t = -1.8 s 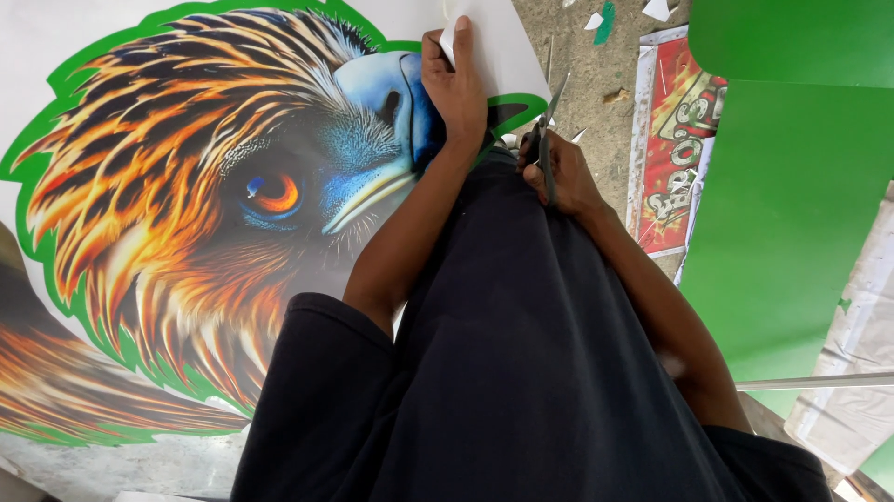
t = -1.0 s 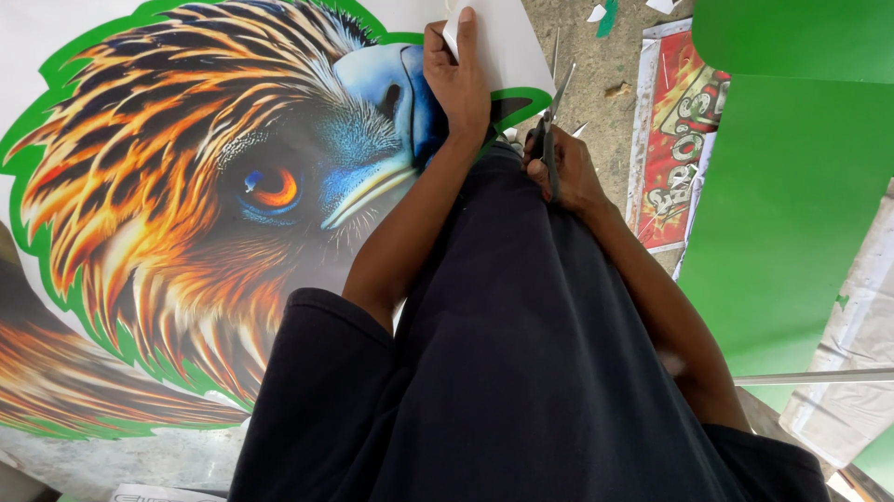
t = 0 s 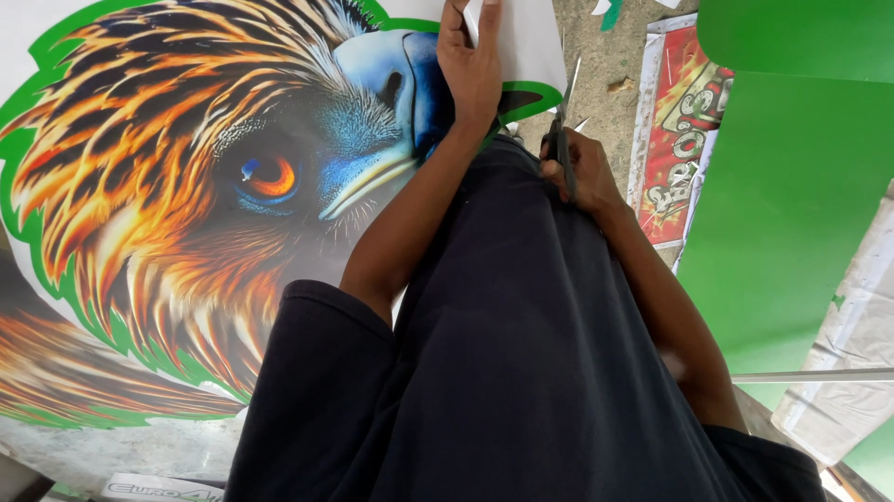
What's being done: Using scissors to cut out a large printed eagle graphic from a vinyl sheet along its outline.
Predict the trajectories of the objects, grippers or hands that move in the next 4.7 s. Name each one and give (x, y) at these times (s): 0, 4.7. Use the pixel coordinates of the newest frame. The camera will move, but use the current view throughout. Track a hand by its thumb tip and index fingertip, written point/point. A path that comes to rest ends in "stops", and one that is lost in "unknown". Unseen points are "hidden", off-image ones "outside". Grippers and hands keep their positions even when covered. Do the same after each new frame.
black-handled scissors: (560, 121) (585, 159)
right hand: (542, 164)/(544, 159) (576, 191)/(597, 202)

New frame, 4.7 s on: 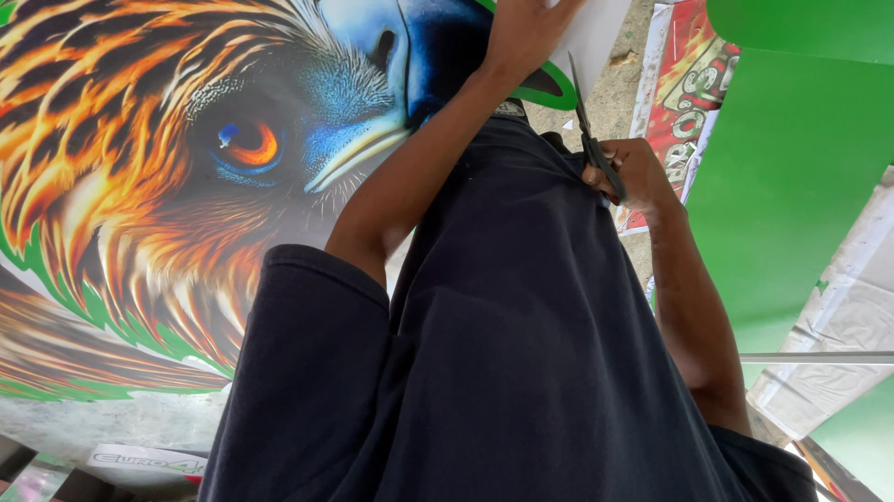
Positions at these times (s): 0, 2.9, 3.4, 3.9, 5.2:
black-handled scissors: (587, 137) (595, 149) (595, 151) (579, 156) (554, 165)
printed eagle vinyl sheet: hidden hidden hidden (236, 189) (272, 228)
right hand: (576, 170)/(596, 182) (587, 186)/(598, 189) (590, 186)/(603, 193) (578, 183)/(590, 202) (543, 187)/(546, 207)

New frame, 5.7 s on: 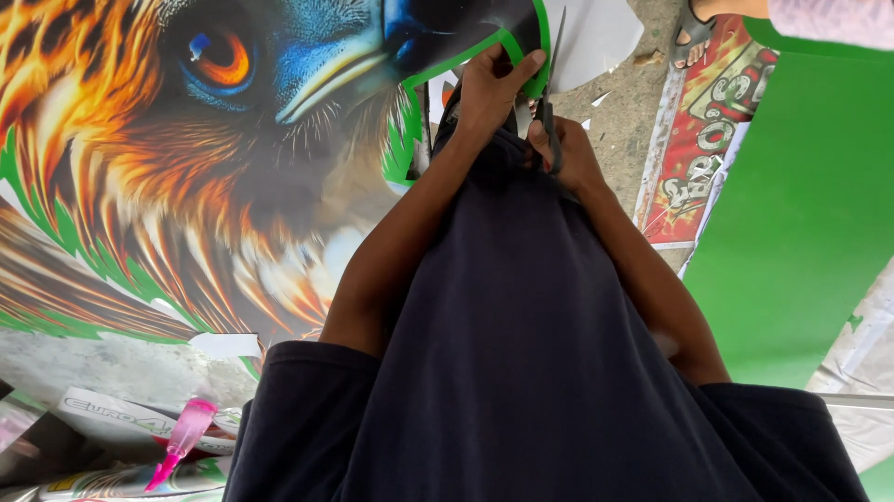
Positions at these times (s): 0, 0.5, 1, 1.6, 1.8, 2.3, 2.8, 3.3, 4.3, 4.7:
left hand: (542, 52)/(512, 79) (544, 54)/(513, 78) (544, 54)/(513, 79) (542, 59)/(506, 83) (541, 59)/(521, 79) (542, 60)/(522, 78) (545, 60)/(546, 52) (545, 61)/(540, 70) (543, 65)/(530, 78) (540, 66)/(531, 76)
right hand: (529, 122)/(533, 152) (532, 117)/(534, 152) (531, 118)/(537, 154) (534, 120)/(543, 155) (535, 121)/(545, 156) (538, 123)/(546, 155) (539, 122)/(538, 151) (538, 121)/(539, 151) (538, 118)/(546, 152) (540, 122)/(553, 155)

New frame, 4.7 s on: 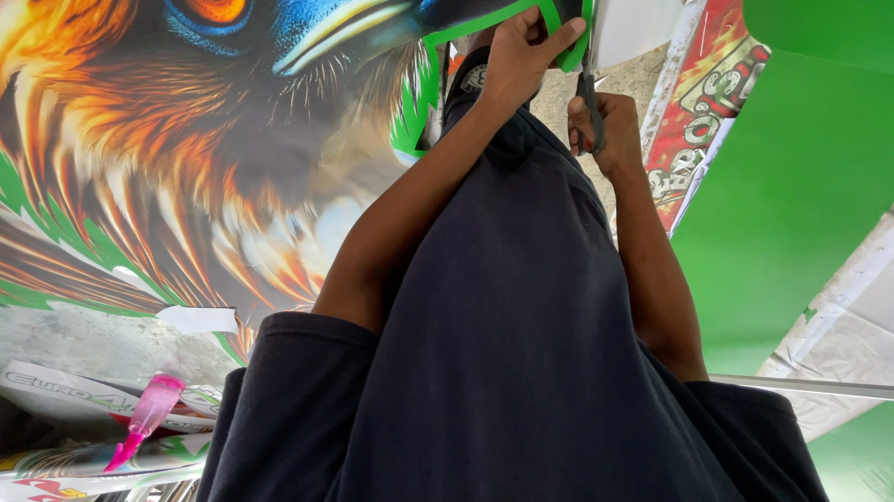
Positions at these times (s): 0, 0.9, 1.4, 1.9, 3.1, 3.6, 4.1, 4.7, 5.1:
black-handled scissors: (587, 75) (591, 77) (594, 77) (597, 77) (605, 43) (606, 42) (608, 42) (613, 41) (616, 39)
printed eagle vinyl sheet: (226, 93) (227, 95) (227, 95) (228, 96) (252, 109) (251, 110) (256, 114) stops
left hand: (575, 32)/(561, 44) (572, 20)/(557, 47) (571, 23)/(546, 50) (572, 24)/(541, 51) outside/(538, 38) outside/(548, 36) outside/(542, 38) outside/(545, 37) outside
right hand: (567, 95)/(572, 132) (569, 98)/(579, 134) (573, 104)/(581, 129) (572, 103)/(588, 135) (581, 61)/(586, 102) (581, 63)/(596, 106) (585, 68)/(604, 109) (591, 68)/(606, 105) (594, 68)/(614, 103)

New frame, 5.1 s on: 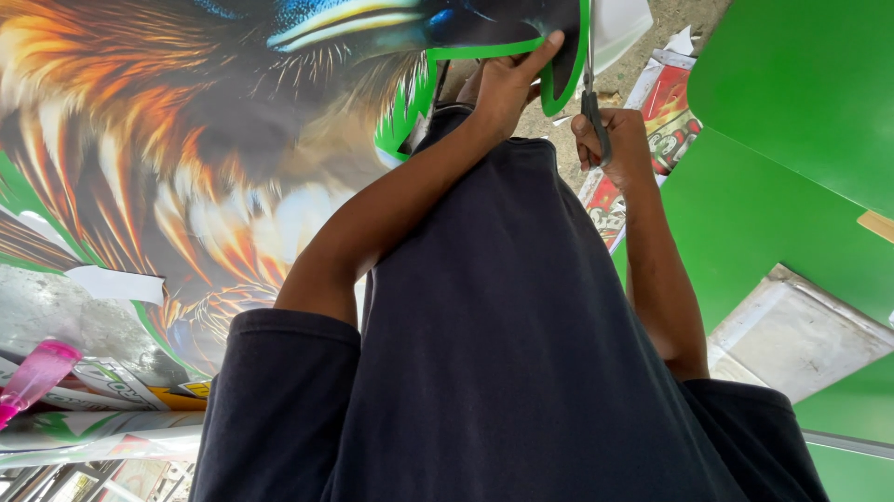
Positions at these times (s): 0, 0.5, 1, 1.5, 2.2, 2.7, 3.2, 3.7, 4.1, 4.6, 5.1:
black-handled scissors: (590, 93) (588, 86) (591, 78) (593, 76) (594, 76) (595, 75) (596, 75) (599, 74) (597, 74) (597, 51) (597, 45)
left hand: (559, 38)/(548, 39) (562, 29)/(546, 13) stops
right hand: (567, 114)/(578, 148) (565, 107)/(569, 136) (570, 99)/(571, 129) (574, 95)/(574, 127) (571, 97)/(582, 132) (573, 98)/(581, 127) (575, 99)/(583, 127) (579, 101)/(584, 123) (579, 100)/(586, 127) (576, 76)/(582, 108) (577, 69)/(584, 102)

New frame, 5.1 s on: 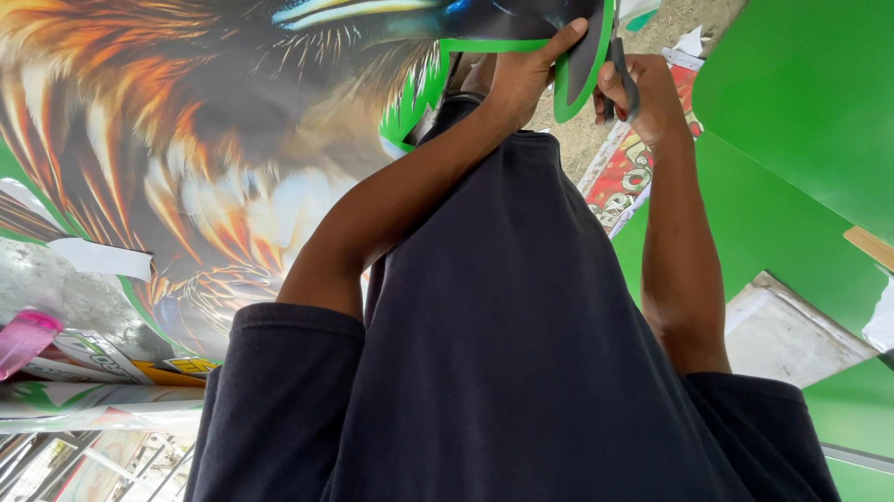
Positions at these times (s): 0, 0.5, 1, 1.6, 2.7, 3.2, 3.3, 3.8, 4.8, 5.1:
black-handled scissors: (616, 45) (618, 43) (620, 42) (623, 42) (625, 33) (628, 14) (628, 14) (629, 12) (635, 7) (624, 49)
printed eagle vinyl sheet: (237, 67) (238, 67) (239, 67) (239, 68) (238, 69) (238, 69) (238, 68) (239, 68) (239, 70) (216, 66)
left hand: (581, 29)/(568, 9) (582, 28)/(568, 12) (580, 30)/(567, 8) (581, 30)/(568, 11) (582, 30)/(573, 18) (581, 33)/(571, 7) (581, 33)/(570, 6) (582, 33)/(570, 8) (582, 32)/(571, 8) (550, 27)/(538, 57)
right hand: (594, 69)/(596, 102) (594, 70)/(600, 104) (598, 69)/(604, 99) (600, 70)/(605, 95) (606, 67)/(608, 81) (610, 47)/(611, 70) (609, 46)/(613, 71) (605, 42)/(616, 64) (618, 43)/(624, 60) (616, 83)/(606, 108)

